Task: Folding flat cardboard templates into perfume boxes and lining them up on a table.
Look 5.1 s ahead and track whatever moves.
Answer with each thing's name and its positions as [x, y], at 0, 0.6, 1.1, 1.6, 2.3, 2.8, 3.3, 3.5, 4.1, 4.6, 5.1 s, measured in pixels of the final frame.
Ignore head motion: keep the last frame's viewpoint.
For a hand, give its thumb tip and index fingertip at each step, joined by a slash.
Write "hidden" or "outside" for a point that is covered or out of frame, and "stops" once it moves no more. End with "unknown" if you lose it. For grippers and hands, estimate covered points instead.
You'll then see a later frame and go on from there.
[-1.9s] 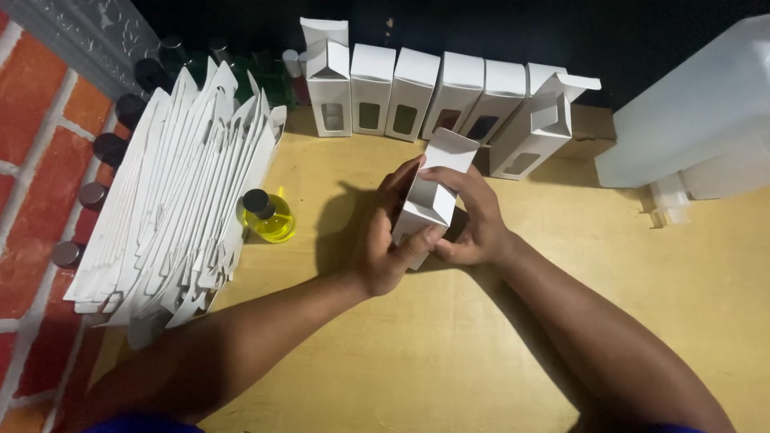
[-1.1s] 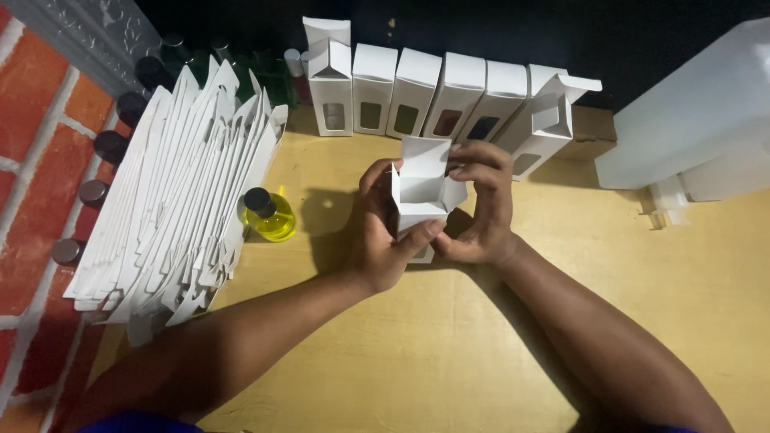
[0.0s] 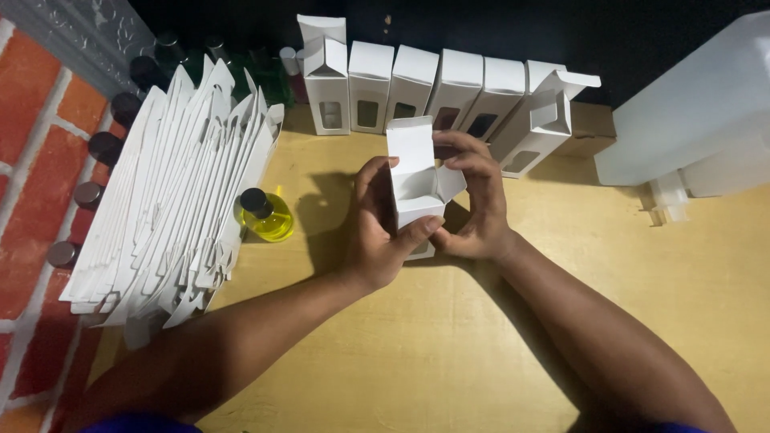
white cardboard perfume box with window: [419, 203] [419, 203] [423, 205] [426, 209] [424, 211] [429, 212] stops
right hand: [425, 228]/[453, 168] [420, 226]/[451, 157] [430, 228]/[453, 162] [430, 226]/[459, 173] [427, 227]/[461, 173] [427, 230]/[474, 165] [438, 233]/[463, 188] [447, 237]/[469, 190] [462, 231]/[460, 189] [472, 208]/[455, 195] [466, 210]/[457, 198]

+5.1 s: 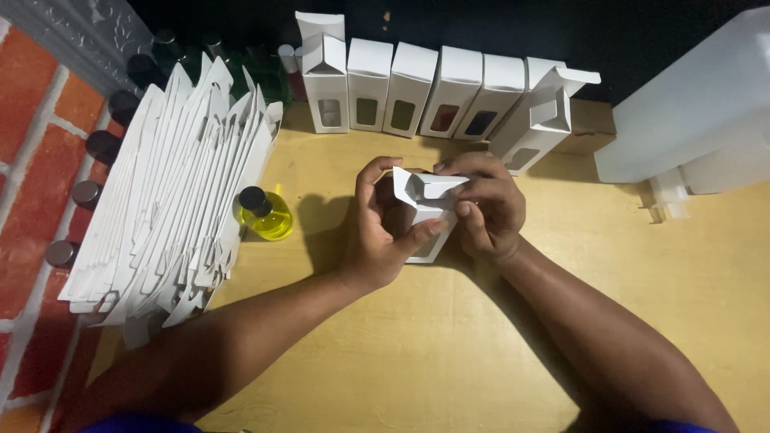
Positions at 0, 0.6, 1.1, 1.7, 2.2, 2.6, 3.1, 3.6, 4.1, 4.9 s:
left hand: [439, 228]/[397, 164] [442, 229]/[401, 164] [437, 230]/[399, 166] [439, 228]/[400, 166] [440, 233]/[403, 167] [440, 235]/[405, 170] [440, 232]/[401, 168] [439, 228]/[415, 155] [442, 225]/[424, 152] [449, 233]/[429, 159]
right hand: [467, 207]/[457, 195] [468, 223]/[451, 190] [462, 216]/[449, 193] [465, 207]/[453, 191] [455, 217]/[456, 189] [457, 215]/[451, 198] [463, 221]/[449, 204] [456, 218]/[449, 195] [455, 217]/[451, 195] [479, 191]/[470, 180]

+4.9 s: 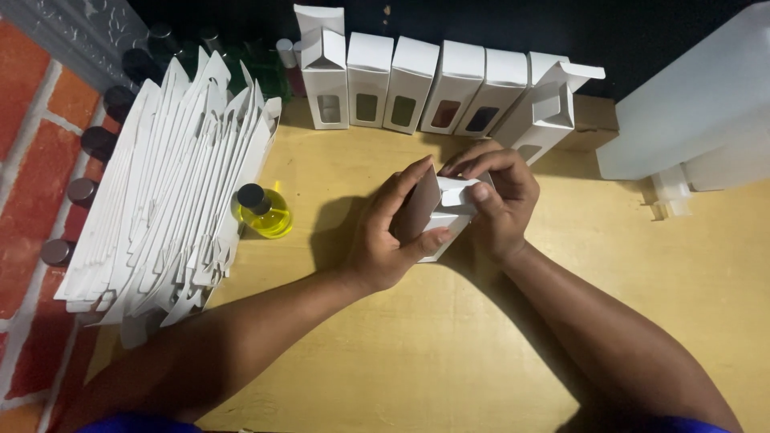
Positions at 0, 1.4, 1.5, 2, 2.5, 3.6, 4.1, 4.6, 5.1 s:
left hand: [450, 232]/[429, 157] [450, 236]/[427, 157] [451, 239]/[428, 161] [457, 241]/[444, 168] [450, 238]/[443, 192] [449, 238]/[439, 194] [449, 239]/[435, 195] [451, 239]/[436, 199] [452, 239]/[437, 204]
right hand: [480, 188]/[471, 178] [492, 171]/[487, 154] [495, 167]/[484, 155] [494, 152]/[491, 162] [492, 161]/[482, 146] [455, 186]/[458, 158] [465, 194]/[466, 150] [463, 198]/[466, 153] [463, 197]/[464, 156]

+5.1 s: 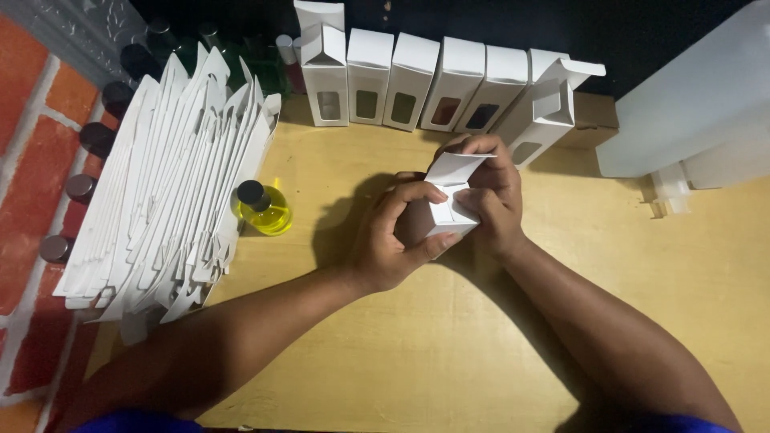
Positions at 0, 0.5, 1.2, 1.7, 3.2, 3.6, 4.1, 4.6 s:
white cardboard perfume box with window: [443, 210] [435, 209] [430, 206] [431, 206] [426, 202] [426, 201] [432, 200] [432, 200]
left hand: [453, 237]/[438, 202] [444, 230]/[431, 190] [436, 219]/[423, 176] [437, 219]/[423, 175] [435, 221]/[415, 177] [439, 218]/[419, 173] [437, 224]/[421, 176] [440, 226]/[419, 182]
right hand: [463, 195]/[465, 153] [460, 197]/[481, 148] [453, 202]/[433, 190] [451, 205]/[446, 170] [448, 211]/[448, 185] [442, 213]/[438, 178] [441, 221]/[478, 177] [446, 228]/[449, 192]

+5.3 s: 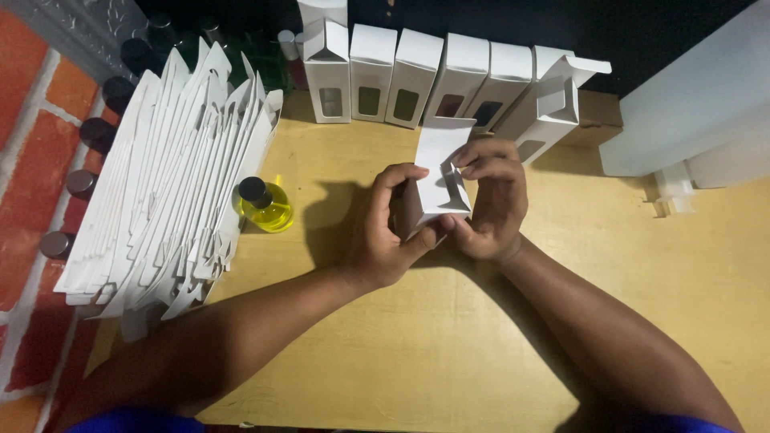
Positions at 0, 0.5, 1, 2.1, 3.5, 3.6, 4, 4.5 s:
white cardboard perfume box with window: [437, 197] [416, 208] [417, 208] [421, 194] [440, 193] stops
left hand: [444, 225]/[422, 172] [395, 184]/[399, 154] [382, 172]/[399, 152] [387, 183]/[385, 149] [445, 218]/[411, 154] [445, 220]/[408, 152] [453, 224]/[422, 152] [450, 222]/[419, 161]
right hand: [448, 216]/[472, 176] [441, 196]/[437, 154] [436, 206]/[433, 155] [467, 281]/[435, 161] [449, 215]/[457, 137] [457, 217]/[455, 127] [452, 221]/[434, 153] [447, 218]/[438, 159]

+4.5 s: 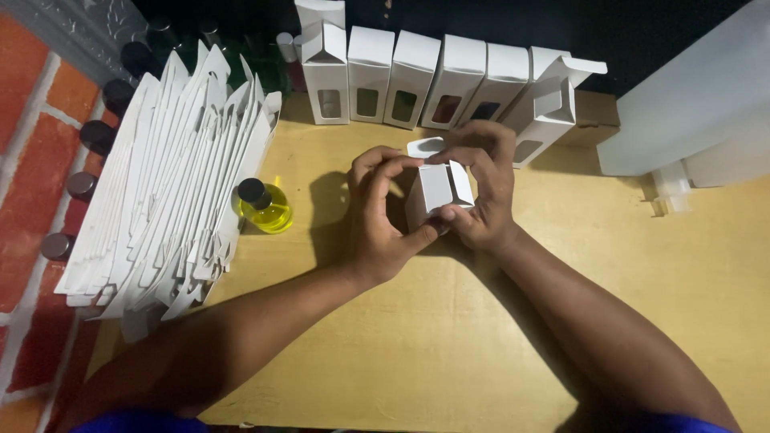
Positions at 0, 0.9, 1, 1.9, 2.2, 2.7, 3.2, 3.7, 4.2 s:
right hand: [445, 217]/[435, 159] [444, 207]/[431, 169] [445, 207]/[429, 165] [444, 212]/[427, 172] [456, 222]/[438, 182] [475, 203]/[446, 172] [458, 228]/[443, 193] [461, 233]/[446, 200] [470, 206]/[439, 170]

